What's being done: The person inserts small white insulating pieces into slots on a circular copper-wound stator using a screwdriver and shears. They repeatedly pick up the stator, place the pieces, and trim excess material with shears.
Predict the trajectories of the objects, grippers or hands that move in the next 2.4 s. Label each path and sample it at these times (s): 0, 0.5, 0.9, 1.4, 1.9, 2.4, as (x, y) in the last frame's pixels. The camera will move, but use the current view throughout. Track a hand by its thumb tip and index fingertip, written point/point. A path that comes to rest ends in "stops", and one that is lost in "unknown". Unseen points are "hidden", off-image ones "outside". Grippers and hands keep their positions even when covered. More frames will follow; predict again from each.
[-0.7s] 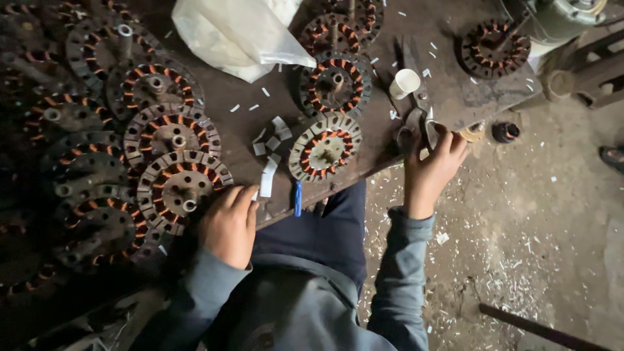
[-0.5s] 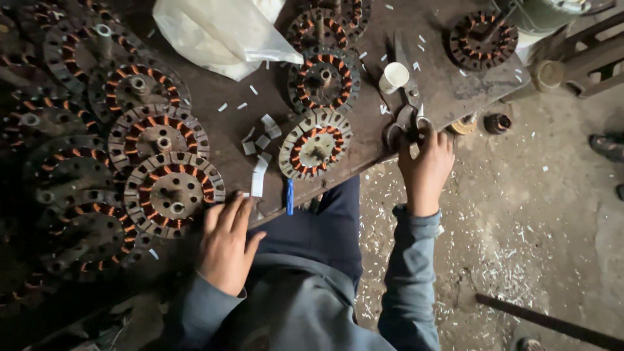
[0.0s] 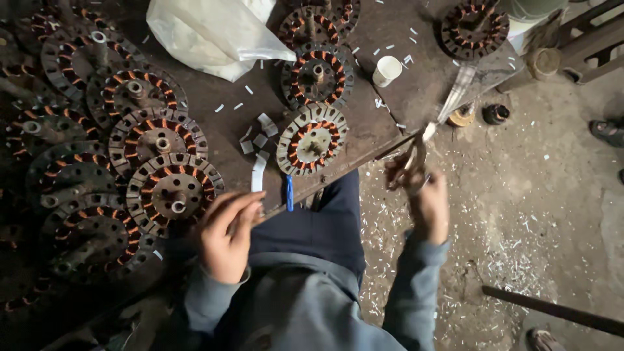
large metal shears: (432, 129) (324, 198) (320, 202) (430, 102) (410, 77) (410, 77)
small white insulating piece: (283, 188) (313, 186) (311, 178) (296, 166) (323, 155) (333, 123)
left hand: (254, 205)/(258, 194) (300, 192)/(299, 180) (299, 190)/(298, 177) (289, 175)/(287, 164) (310, 156)/(309, 149) (317, 130)/(305, 109)
right hand: (410, 170)/(401, 162) (313, 249)/(325, 213) (314, 231)/(331, 227) (413, 138)/(416, 142) (345, 163)/(345, 150) (345, 131)/(347, 123)

